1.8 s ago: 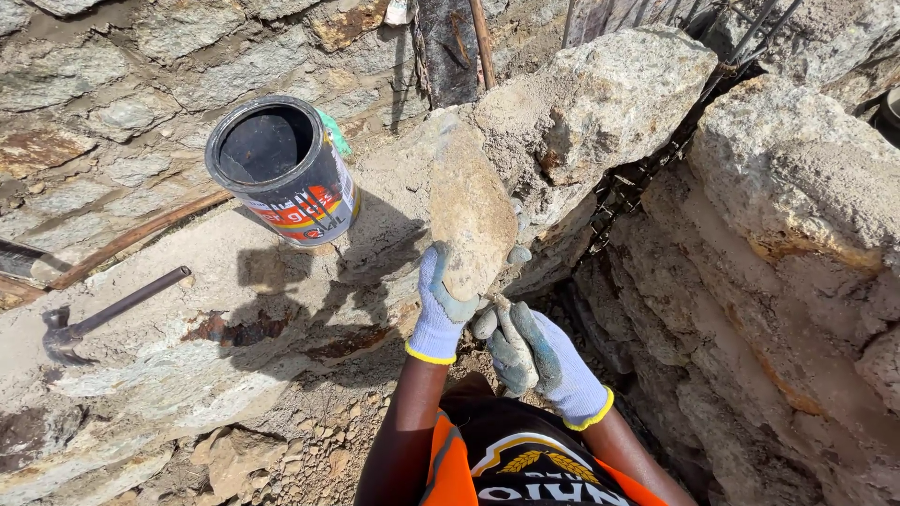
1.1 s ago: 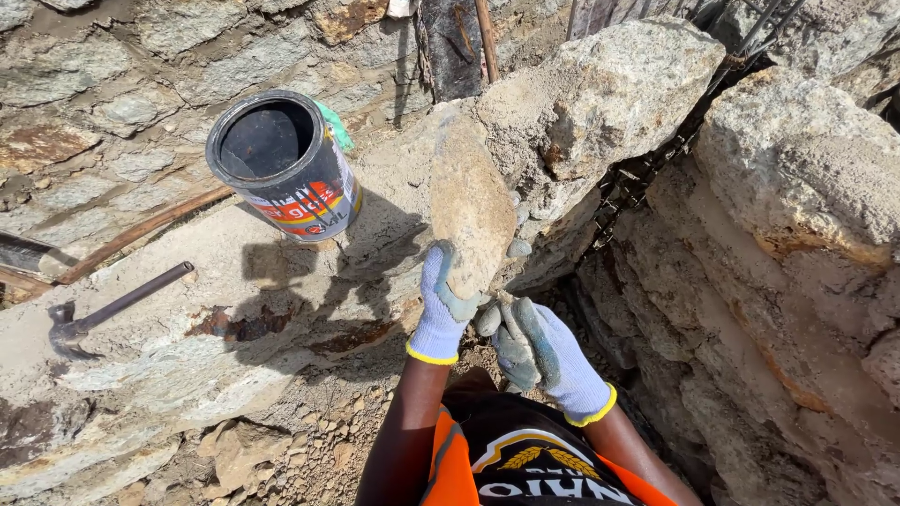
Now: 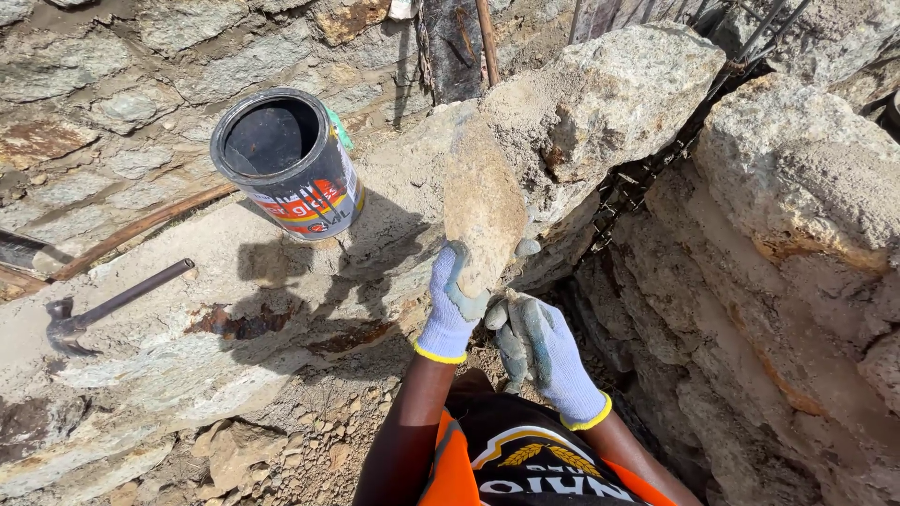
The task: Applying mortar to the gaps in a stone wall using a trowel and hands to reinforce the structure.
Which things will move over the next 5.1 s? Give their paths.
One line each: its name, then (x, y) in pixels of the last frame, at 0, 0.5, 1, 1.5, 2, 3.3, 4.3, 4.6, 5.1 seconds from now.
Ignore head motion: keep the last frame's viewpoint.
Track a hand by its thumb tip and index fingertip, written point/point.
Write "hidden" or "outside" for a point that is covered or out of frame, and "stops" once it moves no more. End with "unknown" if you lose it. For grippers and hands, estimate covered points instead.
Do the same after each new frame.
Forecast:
left hand: (458, 247)/(464, 231) (465, 251)/(466, 229) (472, 250)/(469, 220) (471, 248)/(469, 214) stops
right hand: (525, 296)/(496, 322) (522, 297)/(485, 328) (524, 301)/(492, 325) (525, 301)/(490, 327) (520, 296)/(483, 329) (517, 298)/(478, 329) stops

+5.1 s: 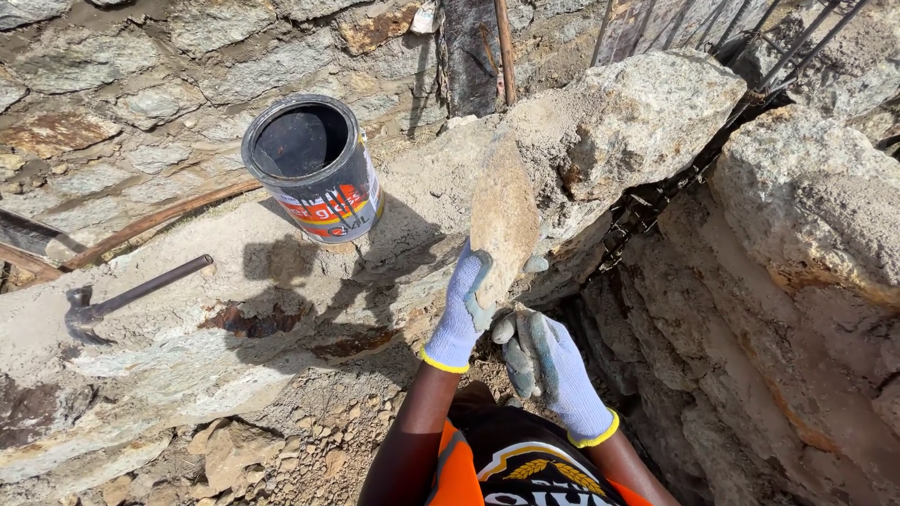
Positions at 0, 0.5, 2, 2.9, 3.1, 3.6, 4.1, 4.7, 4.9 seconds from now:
mortar-coated trowel: (503, 221) (504, 224) (522, 223) (524, 223) (525, 223) (524, 224) (526, 226) (534, 224) (534, 223)
left hand: (487, 254)/(489, 222) (485, 262)/(481, 227) (508, 258)/(502, 211) (504, 261)/(500, 224) (505, 261)/(501, 223) (507, 264)/(501, 224) (512, 265)/(507, 220) (519, 263)/(510, 218) (518, 262)/(512, 218)

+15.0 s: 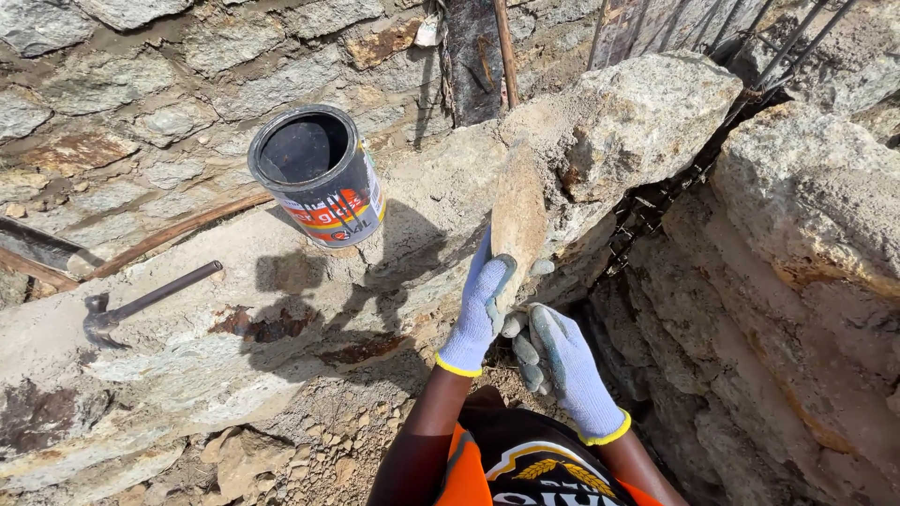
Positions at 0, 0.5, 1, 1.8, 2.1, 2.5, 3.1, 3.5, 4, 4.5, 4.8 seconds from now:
mortar-coated trowel: (517, 222) (521, 223) (511, 220) (502, 219) (506, 220) (511, 222) (507, 225) (501, 223) stops
left hand: (506, 260)/(498, 217) (513, 260)/(505, 214) (498, 258)/(490, 218) (494, 257)/(485, 220) (498, 254)/(488, 219) (504, 255)/(496, 216) (498, 258)/(489, 219) (492, 259)/(482, 222) stops

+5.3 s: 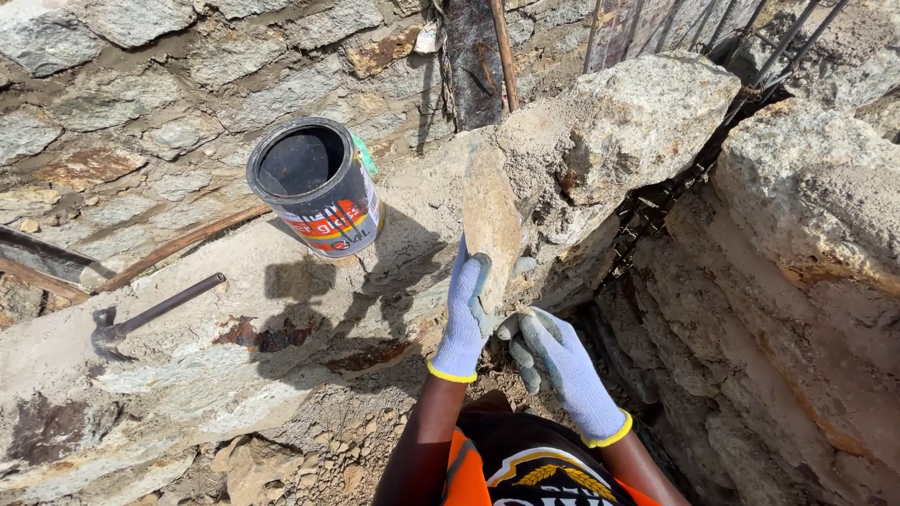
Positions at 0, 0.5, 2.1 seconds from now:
mortar-coated trowel: (492, 224) (516, 223) (149, 427)
left hand: (483, 257)/(474, 222) (506, 254)/(500, 230) (157, 468)/(176, 456)
right hand: (523, 314)/(500, 336) (530, 301)/(512, 323) (405, 248)/(402, 244)

